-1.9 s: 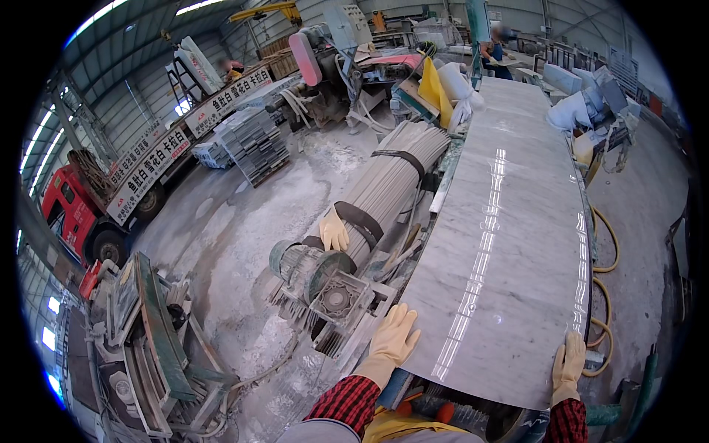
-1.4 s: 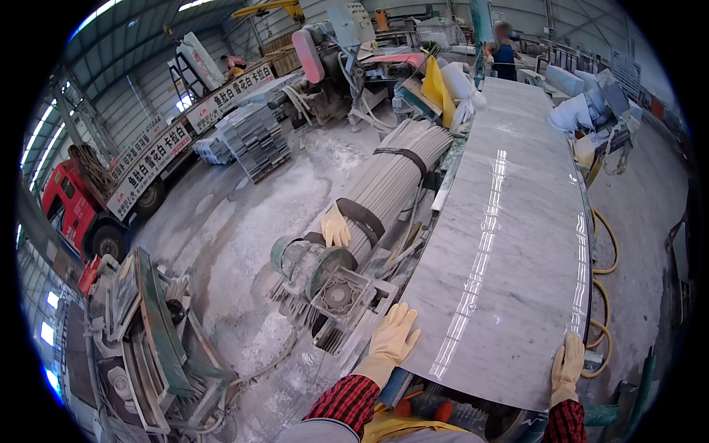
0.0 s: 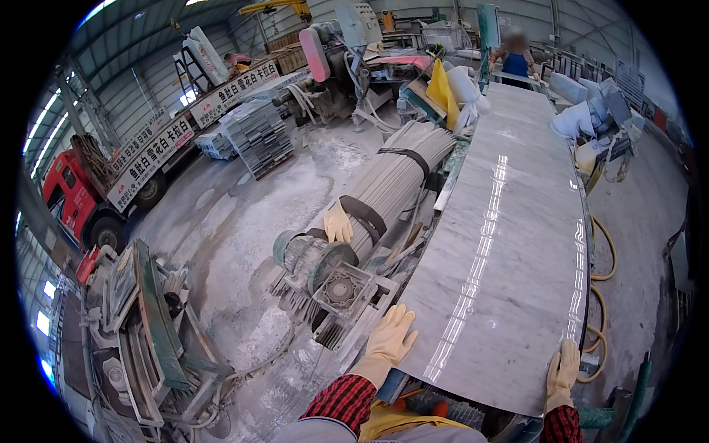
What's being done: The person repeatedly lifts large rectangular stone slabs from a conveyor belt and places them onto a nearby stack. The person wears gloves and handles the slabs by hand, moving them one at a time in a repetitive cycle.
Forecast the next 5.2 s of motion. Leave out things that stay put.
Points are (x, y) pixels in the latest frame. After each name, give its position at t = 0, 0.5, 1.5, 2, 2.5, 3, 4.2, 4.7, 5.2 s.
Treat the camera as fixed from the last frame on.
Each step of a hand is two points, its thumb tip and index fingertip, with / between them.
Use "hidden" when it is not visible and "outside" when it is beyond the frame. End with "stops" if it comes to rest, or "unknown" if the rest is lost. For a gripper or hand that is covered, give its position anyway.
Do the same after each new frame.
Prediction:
white-grey polished marble slab: (483, 351) (483, 354) (482, 359) (475, 351) (474, 358) (474, 360) (480, 366) (465, 384) (470, 398)
left hand: (414, 333)/(411, 313) (413, 335)/(410, 316) (411, 338)/(408, 320) (404, 340)/(403, 321) (403, 341)/(402, 321) (401, 343)/(400, 324) (390, 346)/(392, 325) (360, 377)/(365, 354) (443, 323)/(453, 306)
right hand: (560, 357)/(567, 342) (559, 359)/(566, 345) (558, 363)/(566, 349) (553, 364)/(562, 352) (547, 387)/(560, 375) (539, 415)/(553, 402) (442, 396)/(458, 382) (417, 429)/(424, 420) (415, 442)/(432, 426)

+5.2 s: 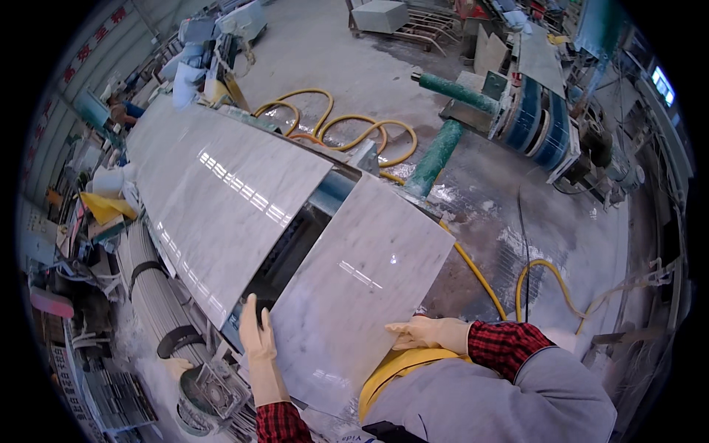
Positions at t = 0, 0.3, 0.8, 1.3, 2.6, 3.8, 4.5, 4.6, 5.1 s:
white-grey polished marble slab: (357, 292) (365, 289) (457, 188) (566, 109) (550, 113) (554, 93) stops
left hand: (264, 310)/(252, 296) (285, 304)/(273, 308) (313, 273)/(298, 283) (466, 147)/(463, 163) (498, 142)/(497, 152) (501, 136)/(502, 143) stops
right hand: (400, 347)/(388, 329) (385, 330)/(378, 328) (446, 263)/(433, 259) (549, 143)/(542, 141) (553, 199)/(551, 198) (555, 155)/(553, 166) stops

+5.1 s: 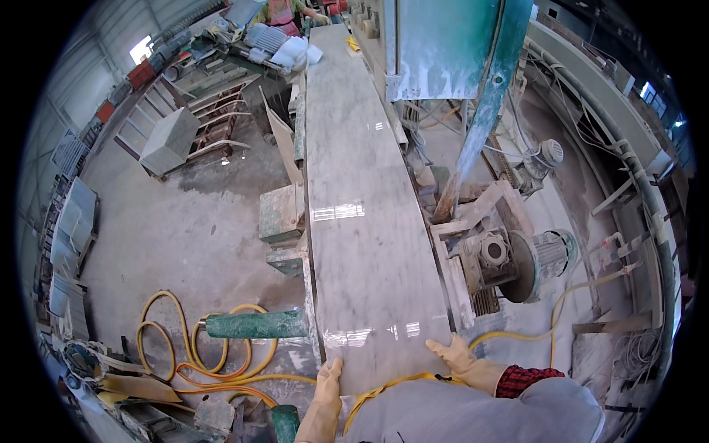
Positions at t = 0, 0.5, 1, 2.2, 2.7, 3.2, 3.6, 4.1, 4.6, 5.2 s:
white-grey polished marble slab: (377, 271) (366, 314) (366, 350) (357, 369) stops
left hand: (340, 359)/(344, 359) (320, 365)/(325, 364) (292, 430)/(299, 422) outside outside outside outside outside outside outside
right hand: (427, 343)/(428, 337) (437, 336)/(443, 322) (344, 360)/(333, 345) (398, 404)/(394, 396) outside outside outside outside stops

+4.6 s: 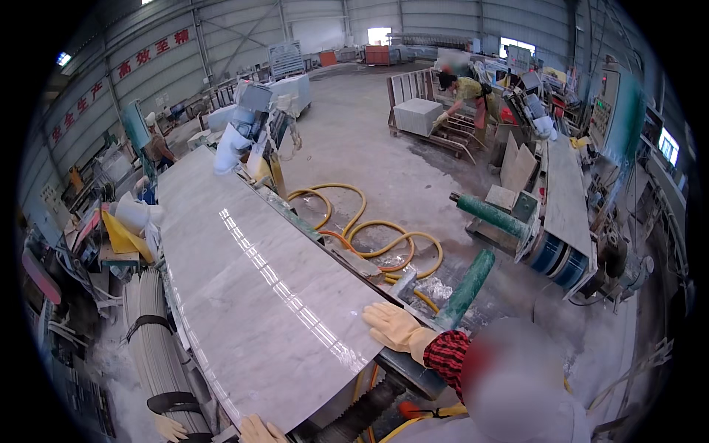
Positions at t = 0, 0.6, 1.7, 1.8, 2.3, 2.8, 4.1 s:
left hand: (269, 423)/(251, 416) (271, 426)/(253, 419) (273, 429)/(254, 422) (273, 429)/(254, 422) (272, 433)/(255, 424) (274, 434)/(256, 425) (277, 439)/(260, 430)
right hand: (374, 332)/(367, 316) (374, 332)/(368, 317) (379, 333)/(373, 321) (379, 333)/(373, 322) (381, 334)/(375, 322) (383, 335)/(377, 323) (386, 339)/(379, 326)

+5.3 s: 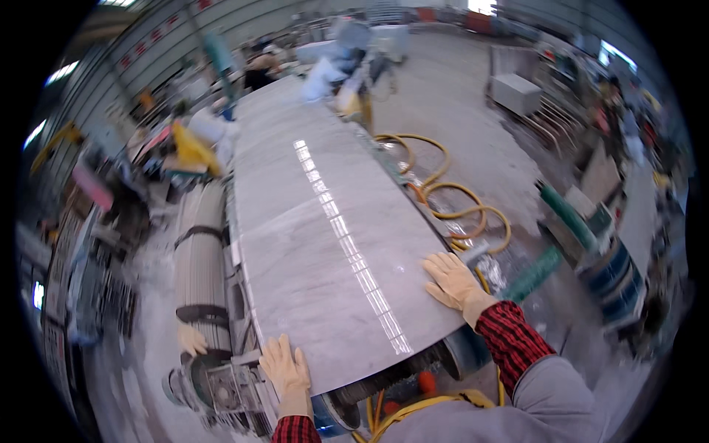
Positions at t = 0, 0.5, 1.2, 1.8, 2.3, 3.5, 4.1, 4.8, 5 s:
right hand: (431, 285)/(430, 263) (431, 258)/(424, 237) (458, 292)/(457, 270) (472, 319)/(477, 301) (465, 304)/(467, 293) (438, 289)/(439, 268) (443, 288)/(443, 273) (446, 289)/(445, 275) (447, 290)/(446, 279)

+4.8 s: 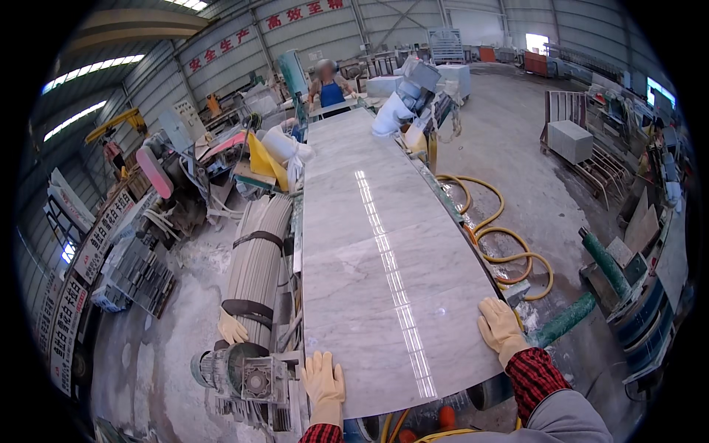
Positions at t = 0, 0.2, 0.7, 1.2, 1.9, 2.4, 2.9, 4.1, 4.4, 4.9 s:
left hand: (338, 368)/(327, 354) (338, 368)/(327, 355) (338, 371)/(327, 357) (338, 372)/(328, 359) (339, 375)/(328, 361) (339, 377)/(328, 363) (340, 378)/(328, 364) (341, 381)/(329, 367) stops
right hand: (482, 319)/(483, 306) (483, 319)/(484, 309) (483, 321)/(484, 311) (484, 322)/(485, 312) (486, 325)/(487, 314) (486, 326)/(488, 317) (487, 327)/(488, 318) (490, 333)/(491, 321) (494, 340)/(496, 330) (504, 367)/(507, 353)

